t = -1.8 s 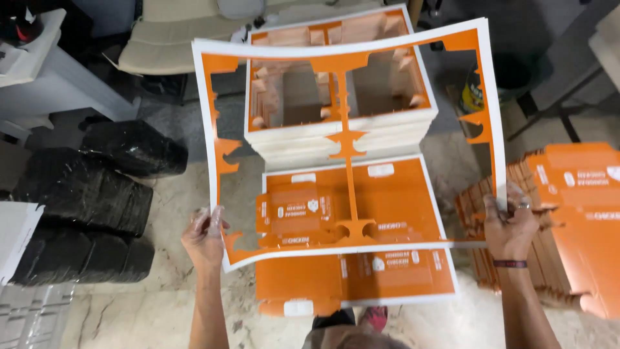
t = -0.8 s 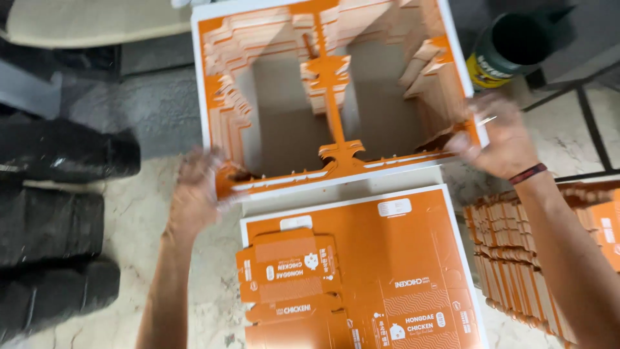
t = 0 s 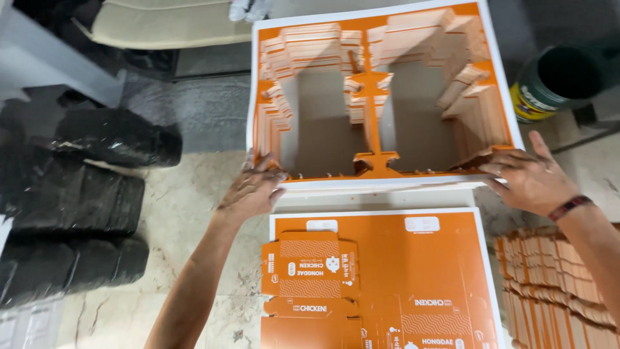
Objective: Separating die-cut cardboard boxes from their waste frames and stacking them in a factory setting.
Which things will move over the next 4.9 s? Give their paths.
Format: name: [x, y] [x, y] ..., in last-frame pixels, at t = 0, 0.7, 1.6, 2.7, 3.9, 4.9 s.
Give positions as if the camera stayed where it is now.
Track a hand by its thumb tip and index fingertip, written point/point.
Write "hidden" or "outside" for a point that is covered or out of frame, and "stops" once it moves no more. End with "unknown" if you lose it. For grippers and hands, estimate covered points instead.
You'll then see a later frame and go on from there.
left hand: [283, 192]/[286, 175] [272, 127]/[261, 97] [258, 105]/[260, 98] [246, 92]/[253, 84] [251, 99]/[259, 92] [245, 96]/[247, 92]
right hand: [488, 179]/[485, 166] [510, 163]/[489, 146] [516, 136]/[496, 120] [550, 144]/[516, 131] [495, 96]/[510, 96] [517, 77]/[549, 70]

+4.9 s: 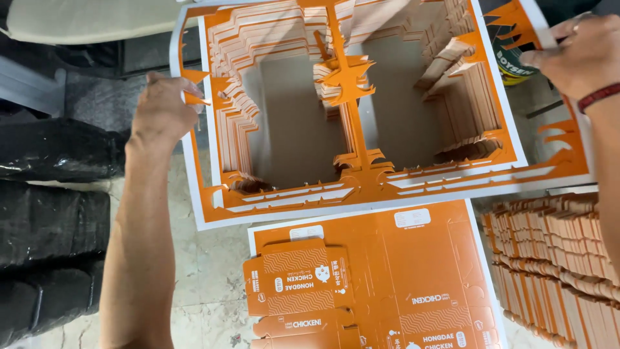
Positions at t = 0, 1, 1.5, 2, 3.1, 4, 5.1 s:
left hand: [199, 107]/[201, 102] [227, 118]/[231, 71] [239, 115]/[232, 71] [252, 120]/[240, 67] [294, 206]/[293, 190] [347, 200]/[350, 181] [359, 197]/[358, 150]
right hand: [514, 56]/[550, 45] [463, 80]/[455, 25] [465, 72]/[489, 51] unknown

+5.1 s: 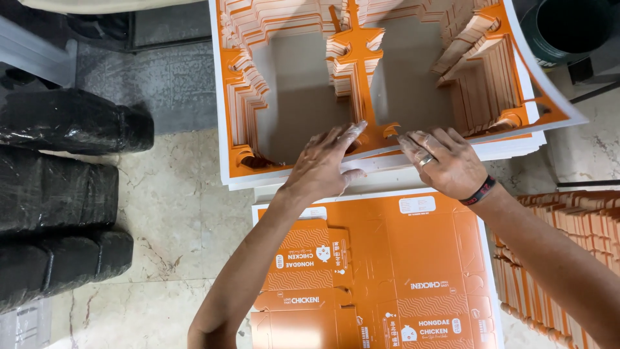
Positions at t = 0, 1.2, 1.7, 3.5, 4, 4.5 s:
left hand: [360, 172]/[362, 125] [349, 170]/[354, 160] [243, 103]/[235, 77] [210, 90]/[220, 75] [199, 64]/[217, 52] [228, 85]/[246, 71]
right hand: [409, 154]/[408, 148] [393, 164]/[392, 156] [491, 76]/[511, 54] unknown

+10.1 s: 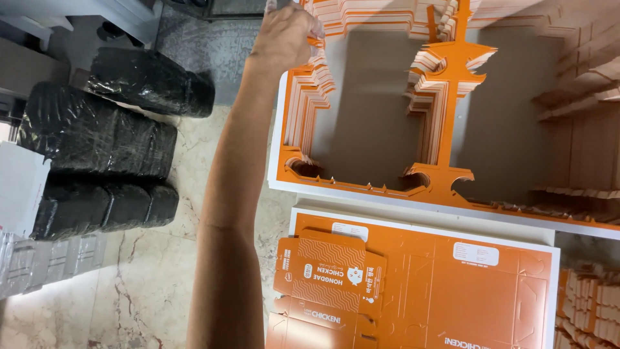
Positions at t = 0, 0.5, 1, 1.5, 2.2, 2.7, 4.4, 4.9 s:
orange and white cardboard waste frame: [457, 63] [453, 62] [455, 78] [442, 85] [444, 91] [452, 93] [455, 92] [524, 91]
left hand: [314, 55]/[322, 41] [330, 51]/[324, 39] [306, 208]/[318, 144] [294, 222]/[308, 170] [269, 204]/[283, 207] [292, 170]/[310, 160] [276, 172]/[307, 156] unknown

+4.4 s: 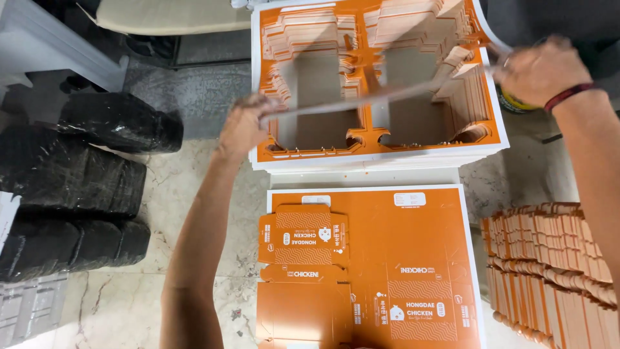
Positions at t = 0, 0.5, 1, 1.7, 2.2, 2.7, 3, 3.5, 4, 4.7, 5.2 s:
orange and white cardboard waste frame: [368, 63] [369, 16] [483, 295] outside [382, 343] [366, 304] [362, 286] [363, 283] [370, 282] [372, 301] [372, 283]
left hand: [265, 122]/[285, 107] outside/[198, 5] [301, 343]/[310, 313] outside [163, 346]/[197, 313] outside outside/[291, 339] [275, 297]/[265, 293] [273, 298]/[263, 281] [271, 297]/[266, 286] [273, 312]/[257, 298]

